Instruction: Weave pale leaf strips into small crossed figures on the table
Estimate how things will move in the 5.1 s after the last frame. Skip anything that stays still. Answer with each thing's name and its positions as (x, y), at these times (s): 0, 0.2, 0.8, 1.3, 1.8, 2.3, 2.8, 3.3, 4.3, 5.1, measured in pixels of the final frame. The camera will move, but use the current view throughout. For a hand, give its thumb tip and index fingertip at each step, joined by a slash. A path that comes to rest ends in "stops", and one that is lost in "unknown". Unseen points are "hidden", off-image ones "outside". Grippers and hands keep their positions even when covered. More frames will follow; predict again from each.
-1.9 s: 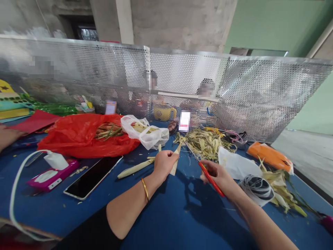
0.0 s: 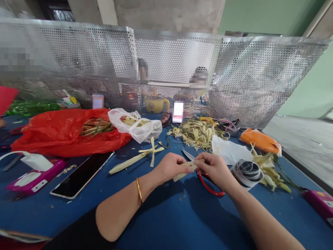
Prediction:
pale leaf strip: (185, 172) (190, 156) (182, 153) (190, 175) (191, 175) (189, 174) (188, 173) (185, 172) (174, 156) (182, 179)
left hand: (194, 170)/(187, 172) (189, 158)/(185, 159) (183, 149)/(180, 153) (192, 160)/(190, 166) (192, 157)/(189, 165) (190, 155)/(187, 163) (191, 156)/(189, 166) (185, 155)/(184, 166) (177, 148)/(176, 157) (191, 162)/(189, 171)
right hand: (194, 161)/(195, 165) (200, 153)/(200, 157) (188, 164)/(192, 171) (190, 159)/(194, 165) (192, 160)/(193, 164) (193, 160)/(193, 164) (191, 159)/(195, 165) (191, 162)/(192, 167) unknown

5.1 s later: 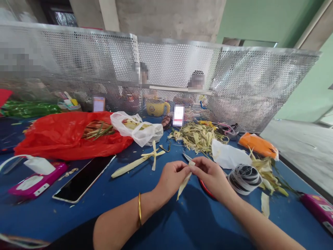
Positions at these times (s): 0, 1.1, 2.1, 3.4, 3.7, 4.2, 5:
pale leaf strip: (184, 183) (192, 171) (188, 179) (182, 159) (184, 159) (178, 161) (179, 163)
left hand: (193, 166)/(191, 174) (190, 186)/(193, 175) (193, 183)/(187, 184) (185, 167)/(185, 172) (185, 166)/(186, 172) (185, 166)/(181, 172) (183, 171)/(180, 175)
right hand: (192, 166)/(193, 166) (195, 154)/(197, 160) (190, 160)/(192, 166) (186, 168)/(188, 172) (185, 168)/(189, 168) (183, 173)/(180, 173) (186, 172)/(181, 176)

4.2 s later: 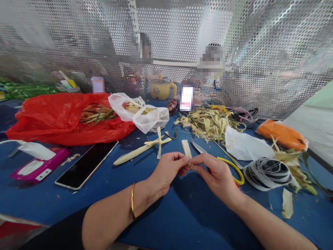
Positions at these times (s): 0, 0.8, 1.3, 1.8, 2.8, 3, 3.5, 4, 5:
right hand: (193, 166)/(189, 166) (196, 166)/(190, 170) (196, 163)/(195, 168) (196, 163)/(198, 164) (197, 161)/(193, 165) (197, 161)/(195, 165) (195, 163)/(195, 167) (196, 161)/(200, 159) (197, 161)/(194, 165)

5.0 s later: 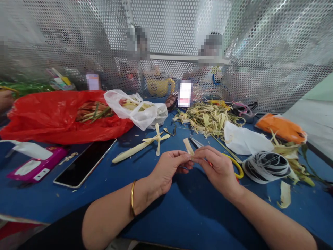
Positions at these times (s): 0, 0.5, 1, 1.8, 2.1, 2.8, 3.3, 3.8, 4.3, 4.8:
pale leaf strip: (189, 148) (193, 149) (192, 149) (190, 150) (192, 151) (189, 151) (191, 152) (192, 154) (191, 153) (193, 156)

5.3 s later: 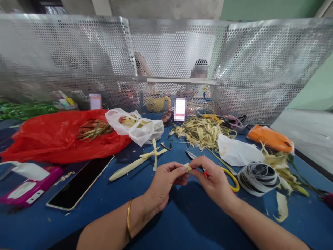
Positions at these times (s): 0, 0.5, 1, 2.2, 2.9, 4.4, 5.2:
pale leaf strip: (187, 167) (187, 169) (188, 170) (190, 170) (187, 170) (200, 160) hidden
black and white thread spool: (259, 178) (259, 178) (259, 178) (259, 178) (254, 183) (269, 185) (252, 178)
left hand: (190, 168)/(188, 172) (190, 168)/(188, 170) (191, 169)/(190, 170) (194, 168)/(191, 180) (192, 169)/(188, 181) (207, 158)/(201, 169) (196, 149)/(191, 161)
right hand: (192, 169)/(190, 170) (190, 169)/(189, 173) (191, 168)/(193, 168) (191, 172)/(193, 175) (247, 161)/(254, 156) (292, 195)/(256, 157) (248, 169)/(255, 163)

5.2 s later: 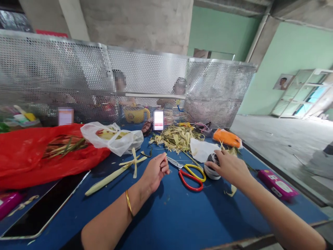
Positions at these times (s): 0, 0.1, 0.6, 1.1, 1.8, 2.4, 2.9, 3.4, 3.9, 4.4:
scissors with red and yellow handles: (187, 172) (187, 172) (184, 171) (195, 185) (203, 184) (196, 187) (203, 193) stops
pale leaf strip: hidden hidden hidden hidden hidden (158, 165) (164, 171) stops
left hand: (169, 150)/(166, 161) (167, 150)/(163, 160) (161, 152)/(156, 160) (155, 150)/(150, 158) (155, 154)/(151, 162) (162, 163)/(157, 174) (167, 168)/(164, 179) (164, 169)/(166, 180) (165, 171)/(166, 182) (165, 172)/(166, 177)
right hand: (208, 161)/(214, 156) (211, 163)/(212, 157) (196, 179)/(192, 176) (197, 194)/(193, 176) (199, 178)/(198, 187) (193, 182)/(194, 182) (164, 173)/(164, 174) (163, 170)/(166, 173) stops

